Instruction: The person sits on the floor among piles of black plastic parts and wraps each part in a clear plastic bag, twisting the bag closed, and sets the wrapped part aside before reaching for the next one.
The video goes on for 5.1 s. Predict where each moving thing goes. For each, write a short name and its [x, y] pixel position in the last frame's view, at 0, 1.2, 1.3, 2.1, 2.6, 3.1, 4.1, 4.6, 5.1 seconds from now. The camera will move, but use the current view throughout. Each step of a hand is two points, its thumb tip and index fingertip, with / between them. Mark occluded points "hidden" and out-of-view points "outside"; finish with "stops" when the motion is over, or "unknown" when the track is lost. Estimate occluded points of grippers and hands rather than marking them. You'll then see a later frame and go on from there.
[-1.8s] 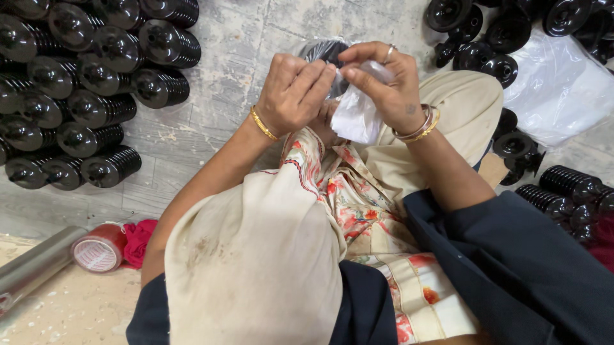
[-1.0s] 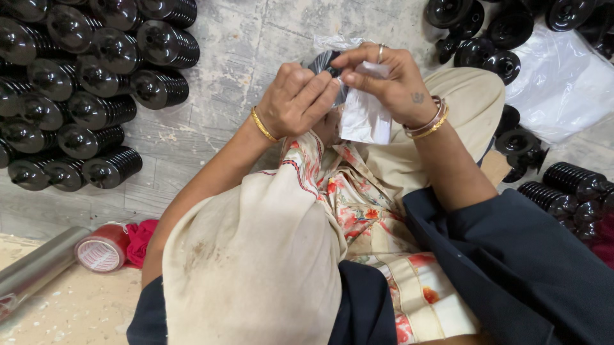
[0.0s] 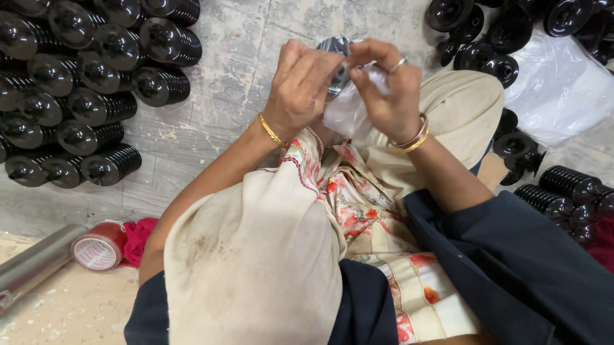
bagged stack of black plastic parts: [335, 63] [332, 81] [330, 83] [330, 100] [331, 64] [333, 70] hidden hidden hidden
bunch of clear plastic bags: [350, 107] [351, 109] [347, 109] [359, 109] [345, 106] [388, 56] hidden [373, 47] [353, 29]
left hand: [332, 70]/[339, 57] [330, 81]/[334, 73] [332, 77]/[332, 72] [330, 85]/[341, 69] [334, 79]/[331, 71] [324, 85]/[331, 70] [325, 75]/[322, 64] outside outside
right hand: [349, 71]/[356, 49] [344, 72]/[346, 73] [342, 73]/[346, 73] [342, 85]/[356, 48] [348, 71]/[364, 49] [350, 77]/[350, 66] unknown

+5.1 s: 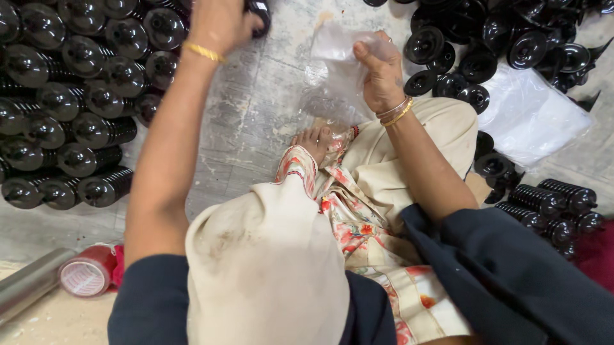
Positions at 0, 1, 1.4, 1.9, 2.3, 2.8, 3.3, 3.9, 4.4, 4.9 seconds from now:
stack of black plastic parts: [253, 17] [280, 52] [291, 67] [291, 67] [291, 67] [287, 89] [292, 78] [291, 77] [313, 75] [306, 107]
bunch of clear plastic bags: [341, 62] [331, 94] [331, 105] [330, 106] [313, 58] [340, 94] [411, 45] [407, 58] [352, 106] [333, 118]
clear plastic bag: hidden hidden hidden [305, 107] [292, 79] [290, 96] [311, 80] [295, 71] [319, 73] [310, 102]
left hand: [265, 33]/[251, 15] [325, 69]/[314, 66] [324, 85]/[321, 90] [281, 75]/[276, 68] [269, 55]/[268, 53] [269, 60]/[277, 59] [292, 106]/[297, 101] [269, 73]/[273, 63] [303, 118]/[315, 104] [306, 107]/[320, 96]
right hand: [356, 48]/[363, 45] [333, 66]/[343, 56] [342, 60]/[328, 68] [324, 69]/[333, 72] [312, 57]/[315, 32] [298, 59]/[298, 67] [345, 76]/[335, 72] [337, 72]/[320, 58] [347, 51]/[343, 57] [317, 84]/[316, 87]

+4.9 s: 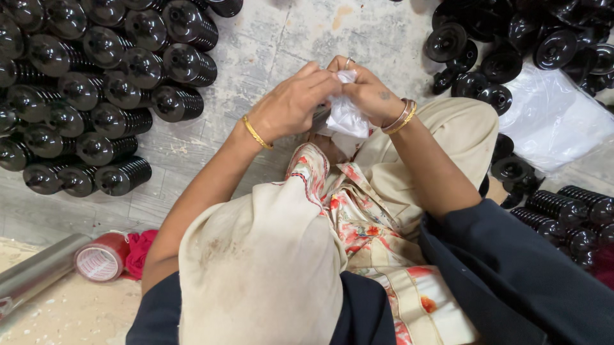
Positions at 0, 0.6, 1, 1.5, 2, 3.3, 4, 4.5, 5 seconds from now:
stack of black plastic parts: [321, 103] [321, 74] [323, 71] [324, 69] [332, 57] [329, 73] [319, 98] [324, 114] [307, 69]
bunch of clear plastic bags: [347, 115] [342, 114] [349, 104] [352, 103] [358, 99] [347, 106] [338, 115] [354, 106] [341, 110]
clear plastic bag: [324, 98] [323, 72] [324, 68] [327, 67] [333, 60] [329, 74] [320, 96] [326, 108] [314, 68]
left hand: [320, 103]/[335, 92] [309, 80]/[316, 75] [312, 86]/[316, 82] [325, 80]/[324, 76] [323, 75]/[320, 71] [322, 110]/[328, 96] [314, 84]/[317, 79] [321, 95]/[330, 82] [317, 84]/[315, 77]
right hand: [332, 79]/[331, 83] [320, 91]/[324, 86] [330, 94]/[331, 85] [337, 80]/[333, 64] [335, 77]/[340, 66] [344, 77]/[341, 72] [324, 86]/[328, 83] [337, 96]/[343, 63] [336, 77]/[345, 64]

